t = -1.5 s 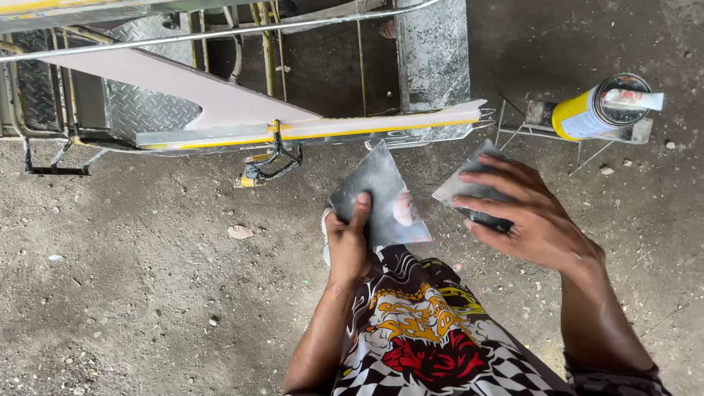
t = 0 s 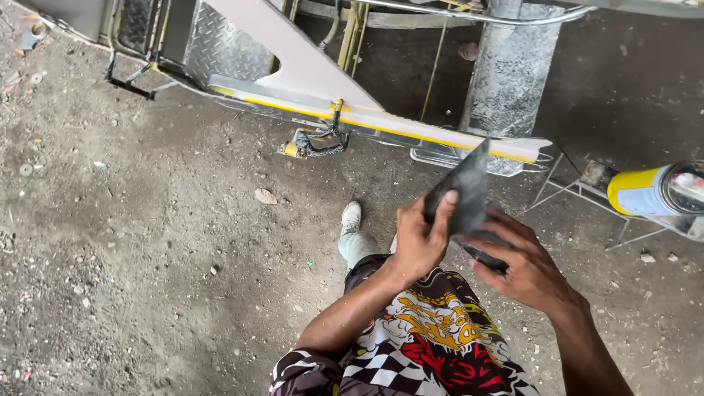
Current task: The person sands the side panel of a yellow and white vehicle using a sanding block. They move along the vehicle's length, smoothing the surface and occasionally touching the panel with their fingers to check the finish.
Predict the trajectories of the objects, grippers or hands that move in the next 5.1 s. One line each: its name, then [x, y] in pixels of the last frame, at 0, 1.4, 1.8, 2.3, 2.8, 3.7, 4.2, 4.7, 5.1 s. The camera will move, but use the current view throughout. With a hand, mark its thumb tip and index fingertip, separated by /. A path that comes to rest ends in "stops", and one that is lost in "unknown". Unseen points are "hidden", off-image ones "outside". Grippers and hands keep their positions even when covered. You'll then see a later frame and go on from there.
large metal putty spreader with pink filler blob: [462, 192] [447, 223] [465, 218] [443, 211] [424, 207] [323, 208] [249, 186] [218, 212] [243, 208]
small metal putty scraper with dark grip: [484, 242] [494, 245] [488, 246] [475, 256] [477, 243] [391, 211] [274, 228] [301, 233] [276, 238]
left hand: [452, 195]/[455, 193] [436, 212]/[444, 215] [461, 226]/[457, 237] [433, 211]/[441, 214] [418, 206]/[425, 217] [306, 197]/[315, 198] [238, 192]/[249, 199] [207, 195]/[214, 200] [232, 201]/[241, 218]
right hand: [472, 266]/[463, 239] [481, 284]/[479, 257] [470, 281]/[468, 257] [453, 299]/[452, 272] [469, 288]/[453, 263] [386, 250]/[373, 229] [263, 260]/[256, 235] [284, 266]/[276, 241] [259, 270]/[251, 242]

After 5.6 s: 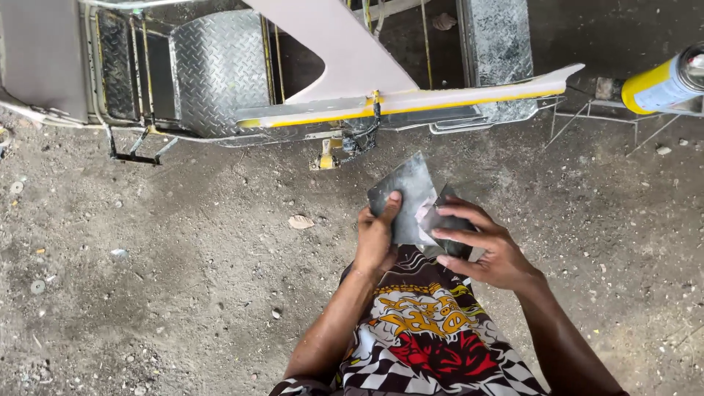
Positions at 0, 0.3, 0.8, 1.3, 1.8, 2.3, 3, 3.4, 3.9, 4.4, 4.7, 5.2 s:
large metal putty spreader with pink filler blob: [405, 200] [414, 204] [406, 185] [443, 160] [427, 119] [371, 89] [368, 92] [379, 83] [404, 81] [377, 95] [371, 94] [367, 99]
small metal putty scraper with dark grip: [448, 222] [478, 205] [459, 224] [514, 175] [495, 134] [398, 112] [398, 102] [426, 103] [440, 124] [426, 120] [398, 114] [405, 99]
left hand: [395, 193]/[405, 197] [407, 209]/[405, 230] [400, 190]/[405, 206] [438, 146]/[435, 152] [420, 106]/[416, 113] [367, 77]/[368, 78] [363, 81]/[365, 80] [375, 72]/[377, 75] [403, 67]/[403, 71] [374, 84]/[373, 89] [368, 82]/[368, 86] [363, 87]/[363, 92]
right hand: [441, 265]/[434, 239] [464, 242]/[457, 212] [445, 263]/[436, 236] [519, 219]/[506, 193] [501, 151]/[494, 132] [396, 115]/[398, 112] [396, 106]/[400, 100] [419, 110]/[425, 102] [445, 149]/[440, 114] [425, 127]/[425, 124] [396, 116]/[398, 118] [402, 98]/[404, 99]

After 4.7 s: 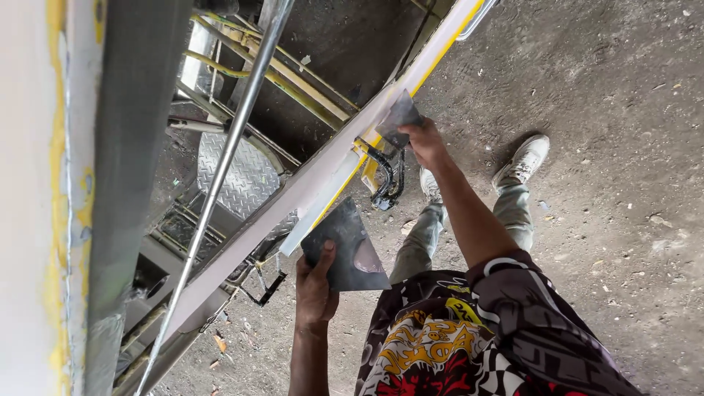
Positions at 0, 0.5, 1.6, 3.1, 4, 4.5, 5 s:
large metal putty spreader with pink filler blob: [344, 249] [347, 248] [347, 245] [392, 218] [376, 244] [375, 242] [363, 248]
small metal putty scraper with dark grip: [399, 118] [390, 117] [412, 109] [474, 234] [412, 88] [435, 130] [391, 113]
left hand: [329, 246]/[333, 238] [331, 246]/[336, 242] [332, 244]/[337, 241] [376, 210]/[376, 198] [361, 239]/[369, 238] [359, 239]/[367, 242] [347, 244]/[356, 245]
right hand: [399, 128]/[404, 118] [385, 125]/[389, 114] [408, 120]/[407, 114] [498, 255]/[457, 240] [406, 101]/[405, 95] [432, 146]/[433, 141] [386, 126]/[386, 117]

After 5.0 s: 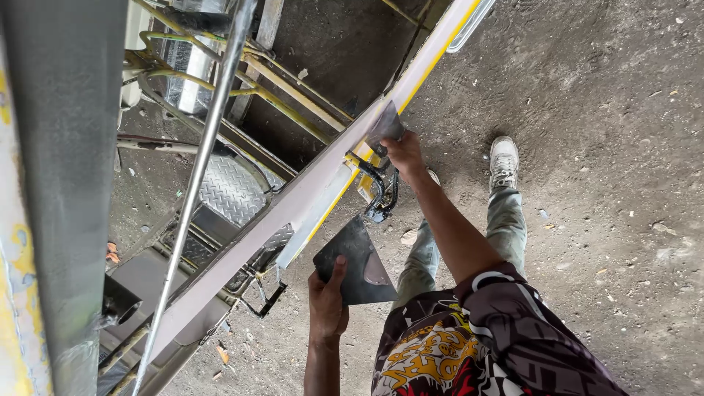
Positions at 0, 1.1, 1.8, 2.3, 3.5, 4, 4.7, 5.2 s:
large metal putty spreader with pink filler blob: [354, 264] [399, 232] [420, 227] [396, 216] [399, 199] [391, 200] [399, 187] [436, 153]
small metal putty scraper with dark grip: [385, 129] [480, 221] [490, 106] [433, 69] [439, 95] [411, 99] [475, 151] [517, 174]
left hand: [338, 261]/[347, 261] [380, 223]/[385, 207] [404, 221]/[410, 213] [381, 210]/[385, 205] [385, 191]/[387, 188] [376, 194]/[381, 191] [385, 179]/[387, 173] [421, 142]/[419, 133]
right hand: [380, 141]/[380, 132] [509, 243]/[466, 226] [504, 125]/[503, 123] [427, 79]/[427, 79] [435, 110]/[433, 105] [404, 113]/[404, 102] [483, 180]/[467, 143] [548, 202]/[504, 172]

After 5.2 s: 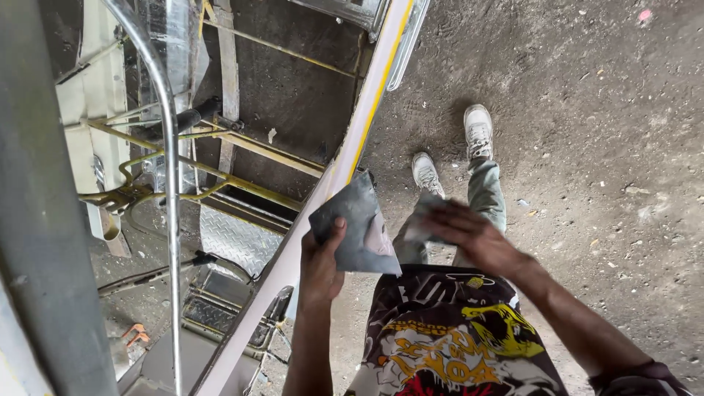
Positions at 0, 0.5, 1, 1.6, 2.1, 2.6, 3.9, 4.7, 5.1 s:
large metal putty spreader with pink filler blob: [356, 227] [368, 202] [365, 199] [397, 175] [419, 191] [420, 198] [443, 97] [436, 117] [445, 130]
small metal putty scraper with dark grip: [432, 219] [426, 204] [446, 130] [489, 50] [483, 60] outside [527, 45] outside outside
left hand: [341, 223]/[341, 213] [360, 195]/[362, 191] [351, 194]/[353, 193] [383, 170]/[383, 166] [405, 189]/[409, 191] [402, 199]/[408, 194] [426, 93]/[430, 87] [427, 119]/[435, 119] [434, 132]/[440, 129]
right hand: [465, 235]/[419, 222] [460, 223]/[415, 226] [455, 145]/[447, 125] [533, 26]/[482, 36] [521, 36]/[481, 47] outside [550, 85]/[516, 69] outside outside

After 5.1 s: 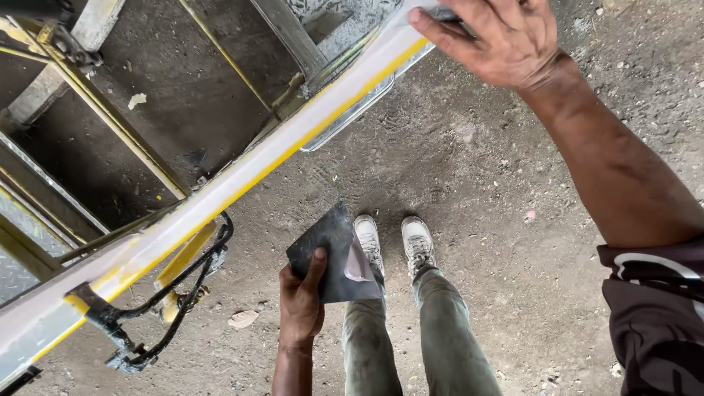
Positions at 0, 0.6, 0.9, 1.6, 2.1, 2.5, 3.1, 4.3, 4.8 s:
large metal putty spreader with pink filler blob: [334, 256] [332, 271] [336, 269] [338, 270] [327, 256] [286, 284] [312, 275] [273, 292] [393, 286]
small metal putty scraper with dark grip: [442, 10] [457, 18] [473, 30] [461, 38] [402, 255] [370, 71] [379, 302] [356, 143] [500, 302]
left hand: [319, 253]/[329, 250] [316, 270]/[327, 263] [321, 269]/[331, 268] [325, 270]/[336, 270] [302, 256]/[309, 245] [266, 282]/[273, 273] [295, 281]/[302, 275] [250, 288]/[262, 280] [380, 304]/[390, 294]
right hand: [447, 33]/[416, 19] [447, 22]/[423, 9] [467, 47]/[443, 36] [470, 65]/[450, 45] [406, 294]/[388, 252] [341, 105]/[381, 57] [375, 382]/[362, 329] [327, 180]/[350, 123] [473, 359]/[474, 306]

